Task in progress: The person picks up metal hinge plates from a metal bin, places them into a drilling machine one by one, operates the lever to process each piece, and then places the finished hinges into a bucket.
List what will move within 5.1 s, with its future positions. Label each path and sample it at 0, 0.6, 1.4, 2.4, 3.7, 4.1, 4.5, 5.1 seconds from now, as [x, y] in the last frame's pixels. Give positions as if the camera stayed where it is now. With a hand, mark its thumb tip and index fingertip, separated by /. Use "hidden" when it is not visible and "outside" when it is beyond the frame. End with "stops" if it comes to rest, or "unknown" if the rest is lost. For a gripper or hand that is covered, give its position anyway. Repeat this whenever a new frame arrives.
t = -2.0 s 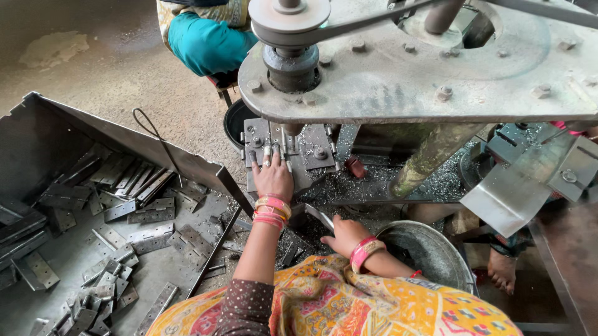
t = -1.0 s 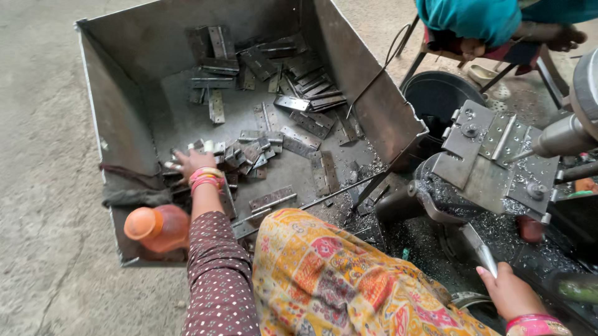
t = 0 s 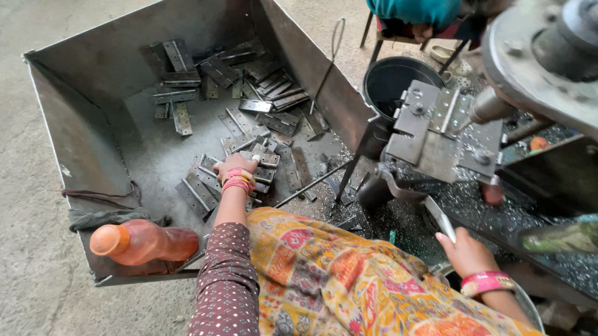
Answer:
bent metal lever handle: [439, 217] [434, 213] [429, 218] [429, 219] [424, 220] [422, 223] [422, 219] [422, 216]
steel hinge: hidden hidden [281, 133] [312, 144] [338, 137] [424, 157] [430, 150] [435, 139]
bunch of steel hinges: [229, 174] [229, 183] [235, 192] stops
left hand: [257, 158]/[238, 161] [265, 172]/[262, 168] [266, 137]/[267, 125] [296, 151]/[292, 141] [309, 144]/[307, 134] [409, 191]/[426, 181] [419, 181]/[413, 166] [424, 167]/[420, 154]
right hand: [440, 235]/[458, 242] [434, 233]/[450, 240] [425, 237]/[442, 240] [426, 239]/[443, 241] [421, 242]/[438, 244] [419, 243]/[436, 244] stops

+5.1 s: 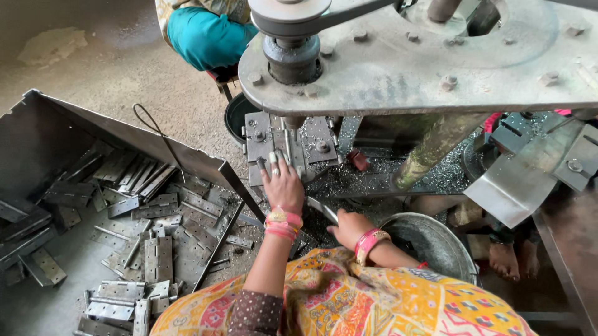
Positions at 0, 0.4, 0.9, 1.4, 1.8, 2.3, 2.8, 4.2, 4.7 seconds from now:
bent metal lever handle: [322, 209] [327, 227] [325, 226] [326, 225] [329, 219] [318, 214] [325, 220] [328, 221] [335, 223]
steel hinge: [288, 149] [287, 155] [285, 147] [284, 138] [298, 185] [275, 172] [290, 162] [288, 137] [285, 132]
left hand: [293, 175]/[286, 166] [292, 177]/[285, 165] [289, 173]/[286, 169] [281, 159]/[281, 159] [294, 204]/[291, 192] [282, 179]/[282, 167] [299, 182]/[289, 176] [295, 175]/[289, 167] [296, 173]/[293, 163]
right hand: [330, 232]/[343, 226] [336, 246]/[345, 237] [335, 248]/[344, 240] [332, 247]/[343, 239] [327, 222]/[340, 201] [328, 223]/[339, 205] [329, 235]/[339, 217] [335, 246]/[345, 237] [342, 242]/[353, 237]

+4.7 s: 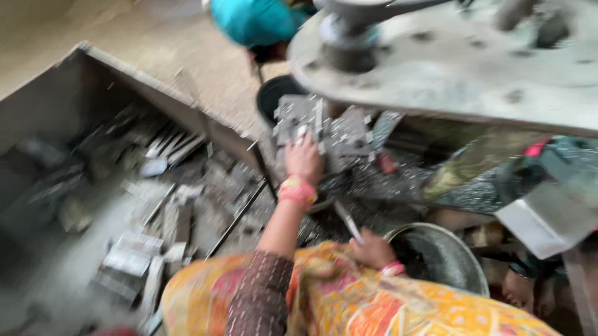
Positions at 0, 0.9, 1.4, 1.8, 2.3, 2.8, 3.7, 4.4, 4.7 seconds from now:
bent metal lever handle: [347, 219] [346, 211] [340, 211] [337, 214] [339, 216] [341, 207] [338, 220] [342, 211] [344, 214]
steel hinge: hidden [205, 200] [296, 150] [313, 165] [315, 148] [312, 137] [311, 133] [312, 137] [317, 178]
left hand: [317, 163]/[316, 152] [210, 209]/[199, 208] [309, 185]/[303, 162] [326, 190]/[316, 180] [319, 176]/[311, 171] [315, 162]/[310, 152] [314, 161]/[309, 153] [316, 164]/[314, 157] [311, 196]/[312, 184]
right hand: [351, 239]/[363, 235] [348, 232]/[365, 226] [341, 234]/[357, 226] [338, 238]/[355, 227] [345, 239]/[357, 234] [344, 232]/[359, 226] [344, 243]/[355, 234] [342, 223]/[358, 209] [345, 217]/[364, 200]

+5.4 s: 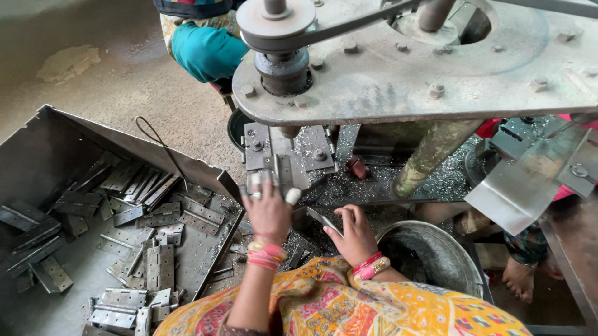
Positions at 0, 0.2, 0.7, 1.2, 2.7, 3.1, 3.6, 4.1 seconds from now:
bent metal lever handle: [322, 219] [324, 219] [323, 216] [325, 225] [333, 229] [340, 218] [334, 219] [327, 222]
steel hinge: [274, 174] [290, 165] [287, 160] [288, 162] [284, 145] [285, 135] stops
steel hinge: [161, 267] [161, 267] [161, 267] [161, 267] [161, 267] [161, 267] [167, 238] [268, 170]
left hand: [288, 196]/[271, 178] [299, 185]/[288, 178] [294, 185]/[286, 178] [291, 189]/[287, 180] [292, 177]/[290, 172] [198, 227]/[178, 225] [175, 241]/[171, 241] [285, 190]/[266, 173]
right hand: [327, 228]/[338, 212] [328, 230]/[338, 213] [333, 242]/[345, 228] [335, 245]/[345, 237] [340, 249]/[350, 238] [346, 239]/[362, 230] [339, 239]/[353, 232] [332, 245]/[346, 234]

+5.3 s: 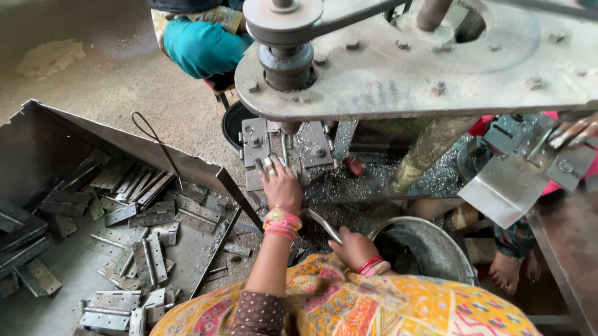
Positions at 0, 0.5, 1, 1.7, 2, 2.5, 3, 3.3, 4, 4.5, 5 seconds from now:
bent metal lever handle: [323, 224] [322, 221] [321, 215] [324, 230] [322, 216] [317, 211] [318, 213] [319, 214] [320, 216] [318, 215] [317, 212]
steel hinge: [284, 151] [284, 148] [283, 142] [282, 141] [286, 149] [283, 172] [277, 165] [286, 158] [286, 158] [284, 157] [285, 152]
left hand: [288, 170]/[281, 164] [288, 173]/[282, 169] [287, 163]/[282, 158] [280, 159]/[279, 155] [288, 169]/[284, 161] [280, 177]/[273, 174] [285, 189]/[266, 177] [296, 176]/[284, 175] [296, 178]/[285, 168] [293, 177]/[284, 172] [286, 178]/[287, 171]
right hand: [331, 239]/[343, 232] [330, 243]/[341, 236] [326, 239]/[341, 228] [331, 246]/[342, 238] [327, 228]/[339, 216] [324, 220]/[335, 201] [323, 225]/[332, 207] [325, 227]/[333, 213] [327, 235]/[336, 220] [326, 241]/[338, 230] [325, 237]/[338, 226]

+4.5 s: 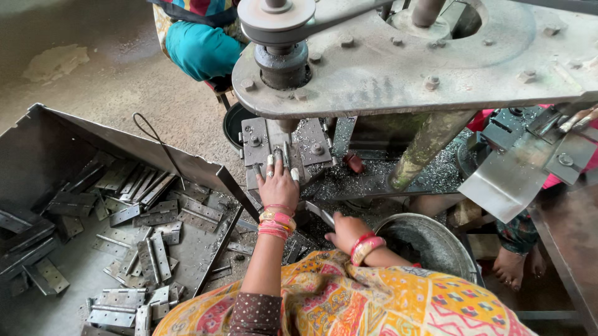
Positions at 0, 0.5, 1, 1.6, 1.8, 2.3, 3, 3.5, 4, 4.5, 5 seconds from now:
bent metal lever handle: [320, 214] [320, 211] [323, 217] [324, 211] [329, 222] [334, 206] [329, 215] [321, 217] [325, 215] [325, 212] [325, 219]
steel hinge: [285, 157] [286, 152] [284, 149] [284, 145] [283, 138] [281, 132] [281, 132] [281, 132] hidden hidden hidden
steel hinge: [153, 259] [153, 259] [153, 259] [153, 259] [153, 259] [153, 259] [193, 190] [290, 173] [288, 150] stops
left hand: [295, 177]/[286, 172] [289, 177]/[289, 170] [291, 174]/[287, 165] [287, 166]/[284, 161] [284, 159]/[283, 156] [186, 210]/[163, 212] [198, 204]/[189, 201] [300, 201]/[281, 184] [295, 174]/[286, 171] [299, 175]/[292, 174] [291, 177]/[289, 170]
right hand: [329, 239]/[341, 228] [328, 235]/[341, 224] [331, 239]/[343, 230] [331, 236]/[344, 227] [337, 243]/[348, 232] [342, 228]/[357, 221] [335, 236]/[347, 228] stops

